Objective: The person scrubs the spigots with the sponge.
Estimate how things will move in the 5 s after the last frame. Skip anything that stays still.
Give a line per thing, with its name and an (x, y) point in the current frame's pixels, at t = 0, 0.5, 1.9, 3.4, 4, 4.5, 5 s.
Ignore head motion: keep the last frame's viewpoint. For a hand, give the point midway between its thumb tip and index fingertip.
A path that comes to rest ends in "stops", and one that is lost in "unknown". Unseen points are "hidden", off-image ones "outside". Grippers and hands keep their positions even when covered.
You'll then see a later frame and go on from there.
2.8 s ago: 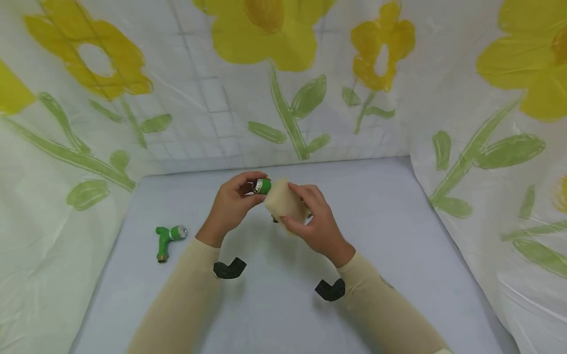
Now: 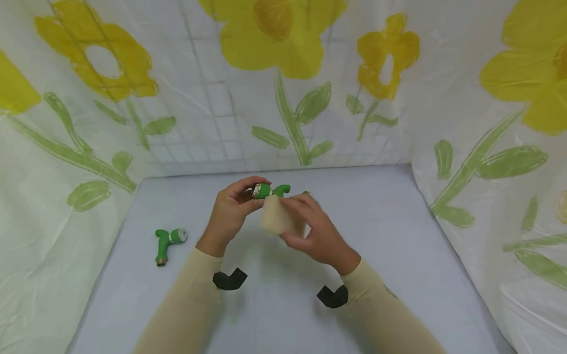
beige sponge: (279, 216) (281, 214) (282, 211) (282, 208) (283, 203) stops
green spigot: (273, 192) (271, 192) (267, 193) (265, 196) stops

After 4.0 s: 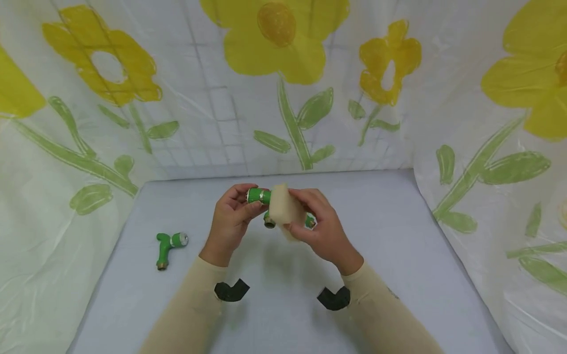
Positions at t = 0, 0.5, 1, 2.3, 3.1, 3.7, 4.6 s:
beige sponge: (284, 207) (283, 208) (285, 206) (287, 201) (277, 206) (272, 211) (286, 201)
green spigot: (266, 199) (264, 199) (266, 201) (264, 209) (263, 197) (275, 188) (274, 187)
left hand: (256, 196) (256, 197) (256, 198) (262, 207) (263, 207) (270, 210) (266, 209)

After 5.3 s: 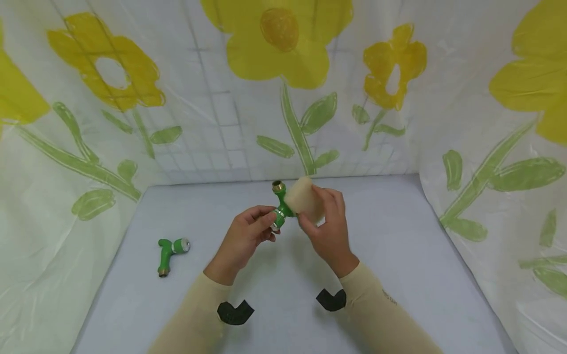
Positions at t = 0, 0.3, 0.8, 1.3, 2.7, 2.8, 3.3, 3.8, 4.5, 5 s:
beige sponge: (302, 199) (295, 206) (294, 206) (299, 198) (292, 208) (295, 207) (280, 225) (291, 215) (288, 205) (285, 212)
green spigot: (283, 206) (278, 209) (278, 207) (278, 214) (267, 212) (266, 212) (264, 201) (265, 207) (268, 218) (264, 214)
left hand: (274, 216) (276, 214) (276, 212) (276, 217) (269, 212) (269, 211) (262, 208) (264, 210) (270, 222) (268, 220)
right hand: (300, 202) (295, 208) (292, 206) (300, 202) (294, 207) (295, 208) (278, 219) (289, 213) stops

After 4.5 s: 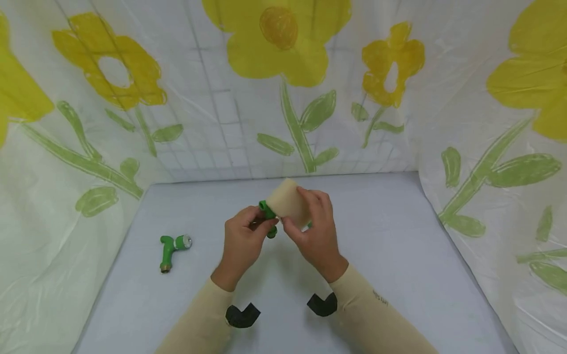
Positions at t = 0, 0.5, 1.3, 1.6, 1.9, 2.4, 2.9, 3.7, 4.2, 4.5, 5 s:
beige sponge: (287, 202) (284, 208) (291, 199) (279, 216) (283, 211) (278, 221) (275, 219) (281, 224) (286, 220) (287, 222) (297, 206)
green spigot: (268, 214) (264, 211) (270, 212) (257, 204) (258, 207) (259, 211) (265, 236) (266, 227) (274, 229) (274, 221) (269, 216)
left hand: (270, 218) (268, 216) (269, 218) (259, 209) (257, 212) (257, 213) (266, 218) (272, 222) (276, 226) (276, 223) (269, 221)
right hand: (287, 207) (287, 209) (291, 204) (284, 213) (284, 213) (278, 221) (274, 220) (280, 222) (285, 218) (286, 218) (298, 210)

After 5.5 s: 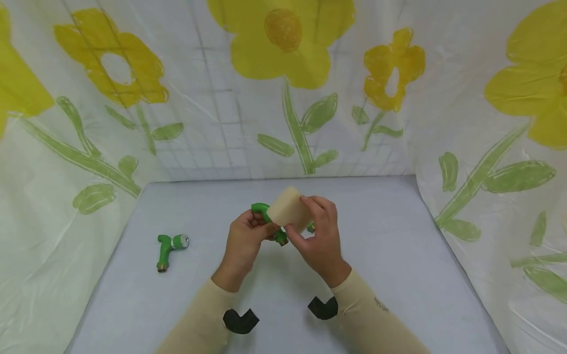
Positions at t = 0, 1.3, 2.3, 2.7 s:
green spigot: (268, 217) (264, 215) (257, 213) hidden
left hand: (271, 220) (264, 219) (253, 215) unknown
right hand: (292, 212) (287, 217) (279, 213) unknown

